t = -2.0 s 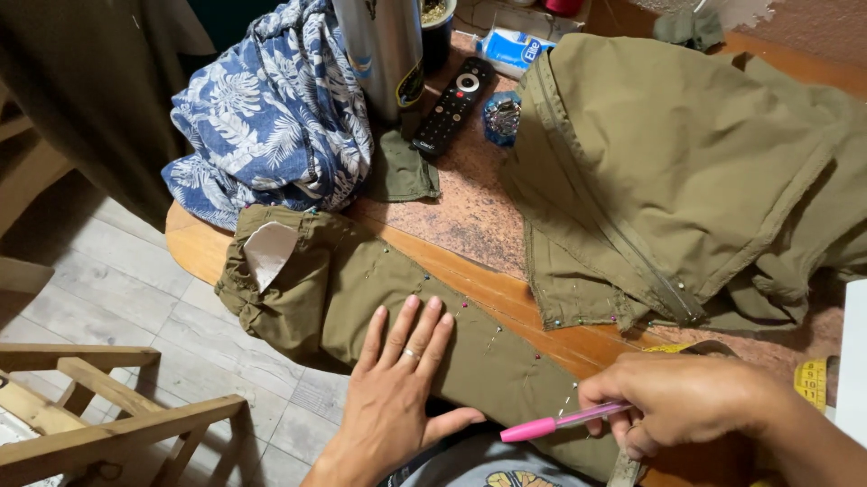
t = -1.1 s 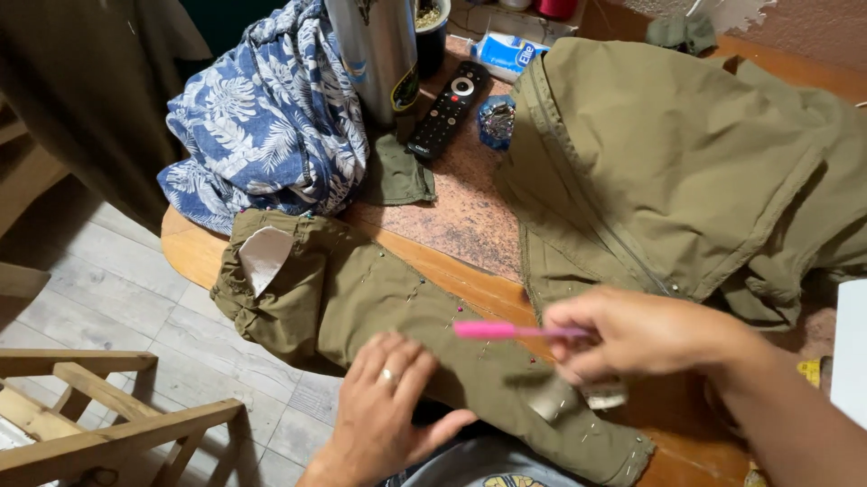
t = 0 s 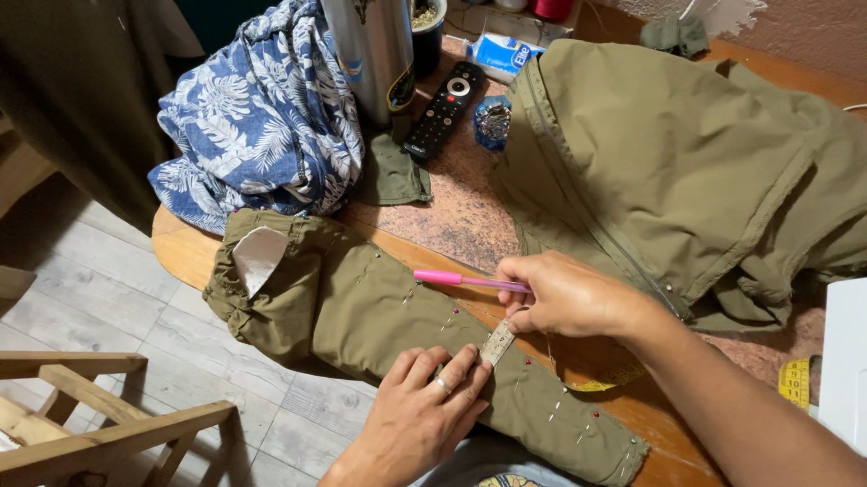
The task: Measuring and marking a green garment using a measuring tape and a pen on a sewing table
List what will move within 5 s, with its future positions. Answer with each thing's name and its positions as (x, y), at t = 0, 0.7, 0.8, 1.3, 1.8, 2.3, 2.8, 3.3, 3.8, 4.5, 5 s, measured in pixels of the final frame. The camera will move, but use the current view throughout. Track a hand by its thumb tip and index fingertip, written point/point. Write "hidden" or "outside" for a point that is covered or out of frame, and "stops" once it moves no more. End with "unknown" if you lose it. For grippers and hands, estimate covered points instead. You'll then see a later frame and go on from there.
pink pen: (474, 281) (471, 281) (471, 281) (470, 284) (468, 284) (468, 285) (698, 216) (611, 413) (590, 405) (583, 405) (600, 400)
yellow and white measuring tape: (522, 333) (521, 333) (522, 333) (520, 333) (519, 333) (517, 333) (546, 358) (638, 362) (633, 356) (640, 357) (642, 356)
left hand: (489, 399)/(488, 365) (487, 399)/(491, 363) (487, 400)/(491, 363) (488, 399)/(487, 369) (485, 378)/(486, 365) (487, 371)/(491, 359) (486, 361)/(476, 363) (481, 364)/(478, 364) (481, 363)/(478, 361) (481, 366)/(479, 362) (482, 357)/(479, 361)
right hand: (515, 326)/(511, 306) (517, 325)/(509, 305) (517, 325)/(509, 305) (518, 325)/(509, 307) (514, 324)/(507, 309) (515, 326)/(505, 309) (639, 267)/(617, 312) (517, 393)/(523, 378) (501, 386)/(504, 372) (498, 384)/(500, 372) (512, 386)/(516, 376)

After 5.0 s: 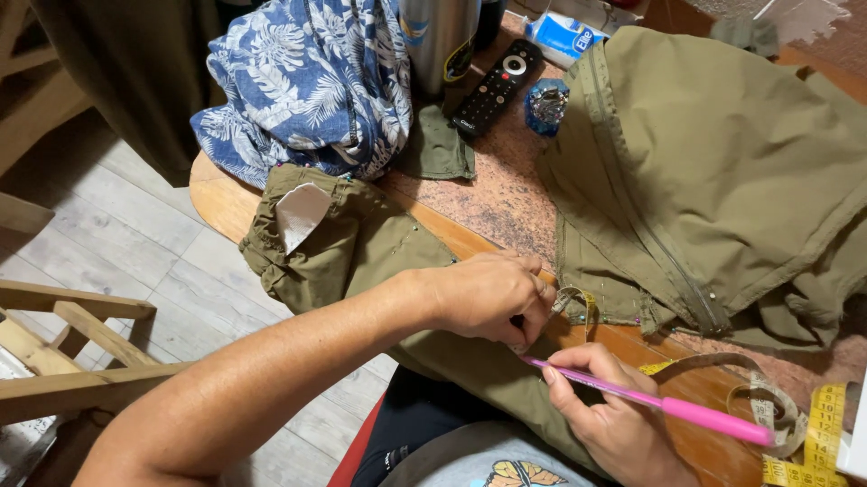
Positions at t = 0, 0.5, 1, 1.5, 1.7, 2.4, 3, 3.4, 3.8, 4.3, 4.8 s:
pink pen: (645, 399) (644, 394) (650, 387) (617, 388) (661, 387) (746, 357) (747, 356) (747, 356) (754, 363) (786, 376) (773, 378)
yellow and white measuring tape: (696, 360) (698, 359) (721, 360) (764, 366) (784, 370) (703, 283) (703, 286) (709, 288) (700, 295) (716, 293) (714, 294)
left hand: (520, 342)/(518, 346) (519, 347)/(518, 345) (524, 350)/(523, 346) (568, 321)/(565, 287) (585, 308)/(588, 303) (609, 214)/(613, 210) (617, 213)/(616, 209) (624, 217)/(620, 215) (624, 219)/(621, 217) (626, 226)/(621, 229) (623, 223)/(617, 227)
right hand: (551, 375)/(555, 366) (550, 374)/(553, 366) (561, 370)/(563, 364) (590, 349)/(607, 333) (627, 353)/(642, 338) (749, 331)/(775, 320) (749, 328)/(778, 326) (763, 331)/(786, 328) (753, 328)/(784, 328) (763, 339)/(820, 344) (757, 336)/(803, 338)

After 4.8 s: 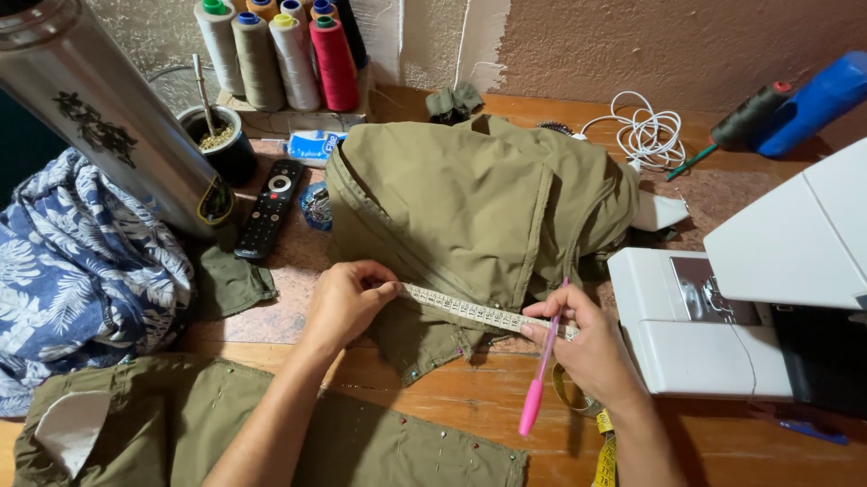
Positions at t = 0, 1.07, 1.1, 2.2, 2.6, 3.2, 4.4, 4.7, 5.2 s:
pink pen: (545, 358) (539, 360) (539, 360) (550, 349) (557, 350) (566, 349) (576, 346) (572, 349) (427, 205)
left hand: (395, 287)/(395, 291) (398, 286)/(394, 290) (398, 286)/(395, 290) (399, 286)/(389, 283) (396, 281)/(389, 281) (388, 278)/(386, 269) (443, 324)/(418, 288) (444, 326)/(418, 290) (443, 323)/(426, 294)
right hand: (524, 330)/(547, 318) (517, 335)/(539, 321) (519, 333)/(540, 321) (531, 326)/(551, 306) (536, 326)/(556, 307) (544, 329)/(560, 307) (550, 328)/(568, 307) (541, 330)/(563, 314) (407, 236)/(398, 239)

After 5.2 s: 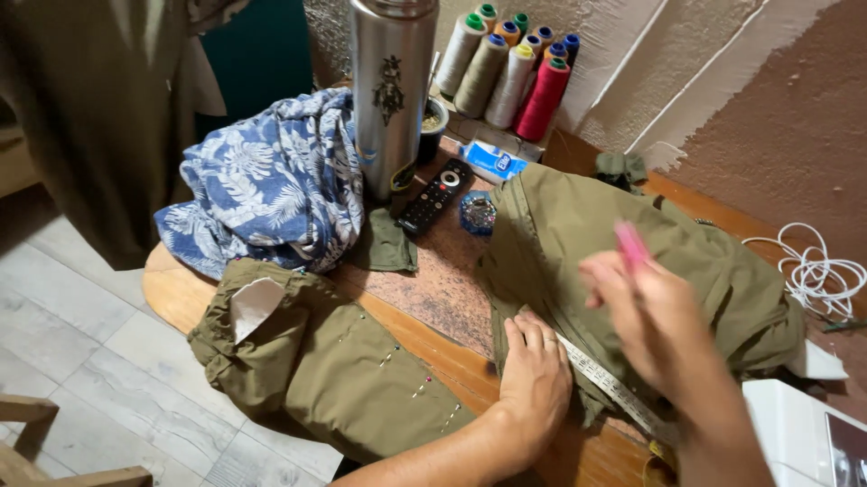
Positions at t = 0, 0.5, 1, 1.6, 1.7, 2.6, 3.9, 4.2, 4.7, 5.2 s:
pink pen: (633, 254) (541, 196) (524, 281) (510, 326) (510, 328) (511, 337) (497, 337) (499, 338) (528, 342) (718, 271)
yellow and white measuring tape: (610, 386) (602, 378) (568, 370) (724, 466) (724, 467) (730, 463) (726, 465) (726, 466) (733, 461) (608, 399)
olive green zippered jacket: (623, 291) (635, 282) (633, 289) (633, 289) (634, 293) (650, 298) (624, 296) (623, 296) (616, 287) (616, 287)
left hand: (557, 363)/(546, 330) (546, 361)/(548, 341) (565, 380)/(547, 326) (462, 274)/(458, 279) (473, 270)/(462, 277) (550, 214)/(534, 198) (478, 270)/(486, 258) (473, 283)/(472, 280) (548, 394)/(532, 322) (560, 407)/(536, 320)
right hand: (602, 274)/(581, 272) (551, 226)/(562, 225) (542, 313)/(529, 311) (554, 336)/(528, 316) (549, 335)/(528, 321) (556, 348)/(534, 317) (556, 346)/(526, 316) (556, 347)/(528, 318) (557, 347)/(531, 320) (635, 257)/(621, 288)

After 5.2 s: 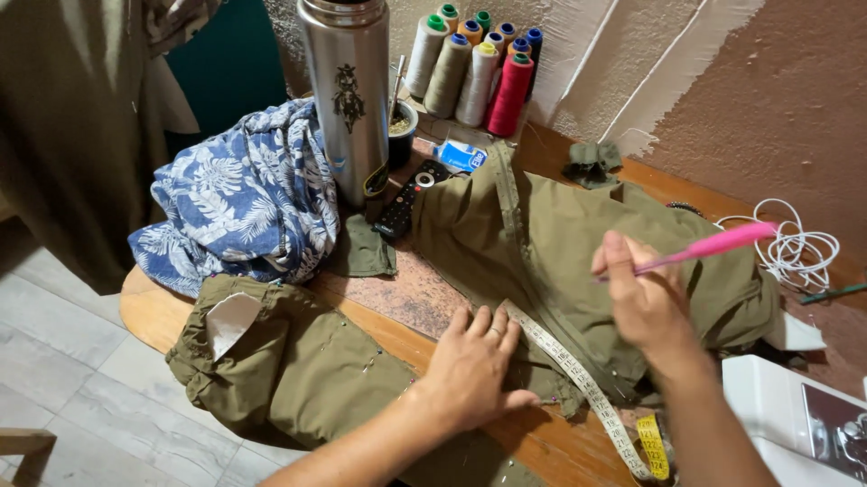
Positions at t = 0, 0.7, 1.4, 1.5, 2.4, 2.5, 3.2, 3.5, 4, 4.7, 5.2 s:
pink pen: (684, 254) (581, 270) (576, 270) (588, 267) (519, 254) (510, 245) (487, 243) stops
yellow and white measuring tape: (589, 388) (594, 401) (595, 401) (595, 401) (577, 356) (586, 359) stops
left hand: (543, 400)/(515, 315) (555, 399)/(519, 317) (556, 399)/(520, 317) (557, 399)/(519, 318) (557, 402)/(516, 320) (556, 403)/(514, 323) (520, 378)/(473, 299) (520, 382)/(483, 299) (520, 388)/(484, 302) stops
right hand: (603, 247)/(595, 278) (519, 290)/(523, 294) (518, 289)/(522, 294) (524, 283)/(528, 290) (533, 291)/(541, 298) (526, 281)/(534, 282) (509, 274)/(513, 272) stops

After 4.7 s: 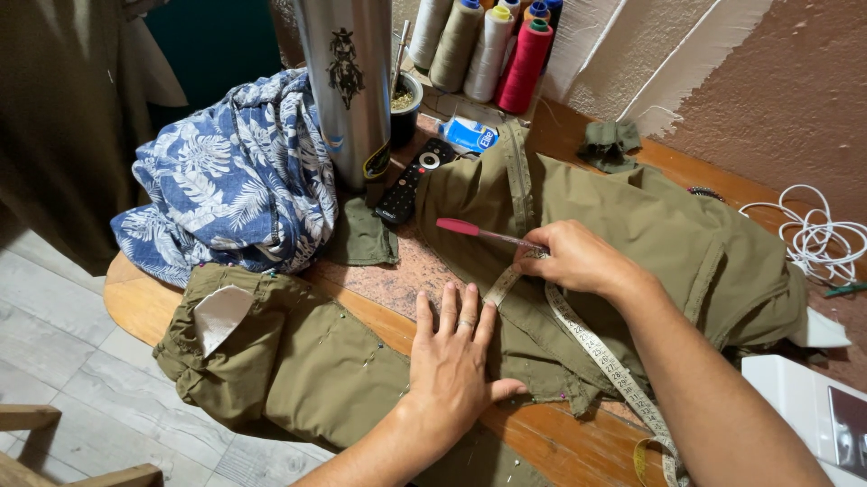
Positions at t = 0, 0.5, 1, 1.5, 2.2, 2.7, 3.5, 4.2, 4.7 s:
pink pen: (493, 235) (493, 233) (493, 233) (489, 234) (488, 235) (488, 235) (487, 234) (492, 234) (506, 248)
yellow and white measuring tape: (599, 354) (601, 354) (603, 355) (602, 356) (605, 360) (605, 360) (604, 360) (606, 362) (621, 383)
right hand: (518, 268)/(525, 266) (519, 267)/(525, 266) (519, 266)/(523, 265) (510, 275)/(527, 268) (507, 277)/(527, 265) (508, 276)/(526, 265) (508, 277)/(529, 266) (510, 277)/(528, 265) (532, 282)/(537, 277)

